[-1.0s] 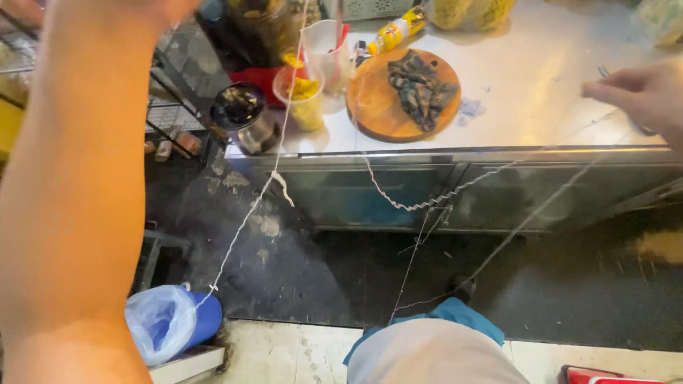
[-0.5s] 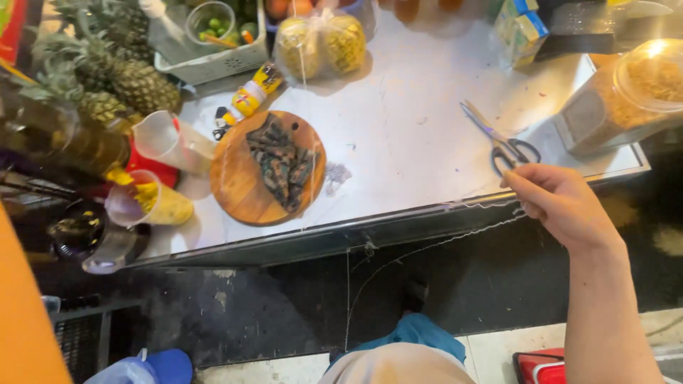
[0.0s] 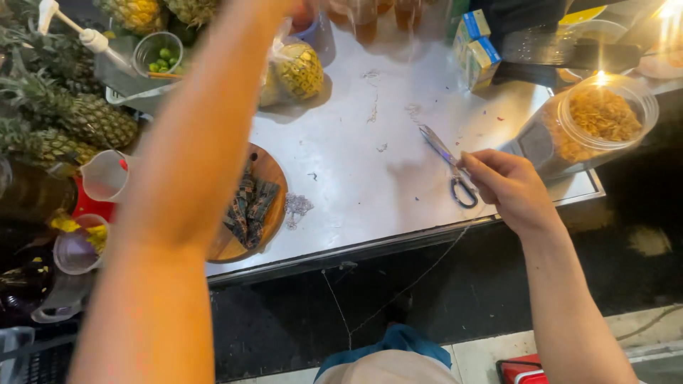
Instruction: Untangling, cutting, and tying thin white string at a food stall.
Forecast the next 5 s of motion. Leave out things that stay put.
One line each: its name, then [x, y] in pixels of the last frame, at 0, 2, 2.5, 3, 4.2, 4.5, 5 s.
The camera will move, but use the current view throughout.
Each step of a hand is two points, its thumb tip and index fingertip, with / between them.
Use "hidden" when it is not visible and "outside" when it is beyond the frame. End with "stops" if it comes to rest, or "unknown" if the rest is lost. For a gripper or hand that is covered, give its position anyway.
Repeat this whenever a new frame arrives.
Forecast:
thin white string: [461, 233] outside [234, 374] outside outside outside outside
left hand: [361, 1]/[349, 30] outside/[153, 383] [219, 379]/[232, 361] [313, 383]/[321, 368] outside/[251, 378] outside outside

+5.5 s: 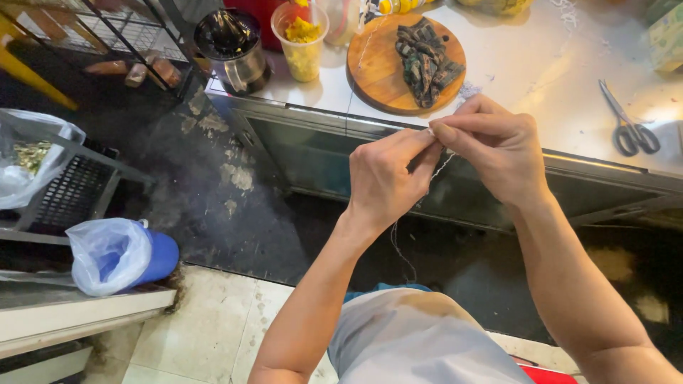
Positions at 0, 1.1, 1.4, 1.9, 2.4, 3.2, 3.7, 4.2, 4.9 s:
thin white string: [440, 167] [442, 164] [449, 210] [378, 201] [323, 168] [236, 131] [175, 88] [145, 74] [161, 95]
left hand: [440, 138]/[443, 144] [450, 172]/[444, 174] [460, 165]/[459, 159] [381, 168]/[388, 137] [326, 97]/[334, 110] [235, 43]/[244, 44] [192, 11]/[207, 7] [169, 6]/outside [179, 48]/[179, 46]
right hand: [433, 129]/[433, 117] [443, 170]/[449, 155] [471, 148]/[476, 134] [406, 110]/[407, 112] [346, 100]/[350, 102] [312, 51]/[313, 56] [232, 1]/[240, 2] outside [200, 78]/[225, 56]

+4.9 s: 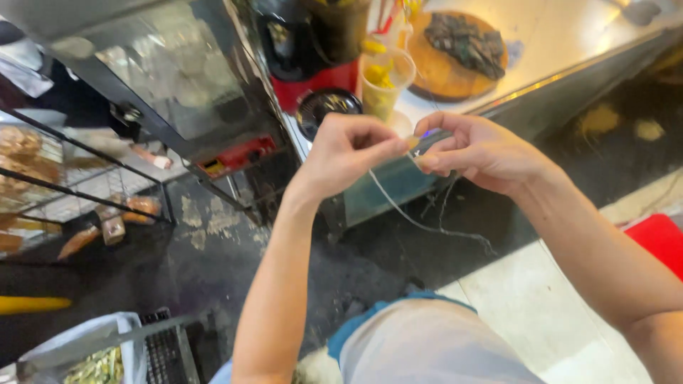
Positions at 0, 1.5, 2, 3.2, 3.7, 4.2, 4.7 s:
thin white string: [395, 205] [455, 180] [429, 155] [415, 161] [421, 156] [437, 142] [471, 144]
left hand: [404, 152]/[399, 150] [430, 154]/[435, 137] [409, 163]/[424, 152] [392, 161]/[409, 158] [396, 162]/[408, 155] [392, 159]/[406, 150] [476, 108]/[483, 110]
right hand: [426, 165]/[418, 134] [451, 141]/[453, 128] [434, 154]/[449, 64] [417, 152]/[462, 79] [419, 157]/[437, 83] [452, 124]/[491, 46] [513, 101]/[467, 69]

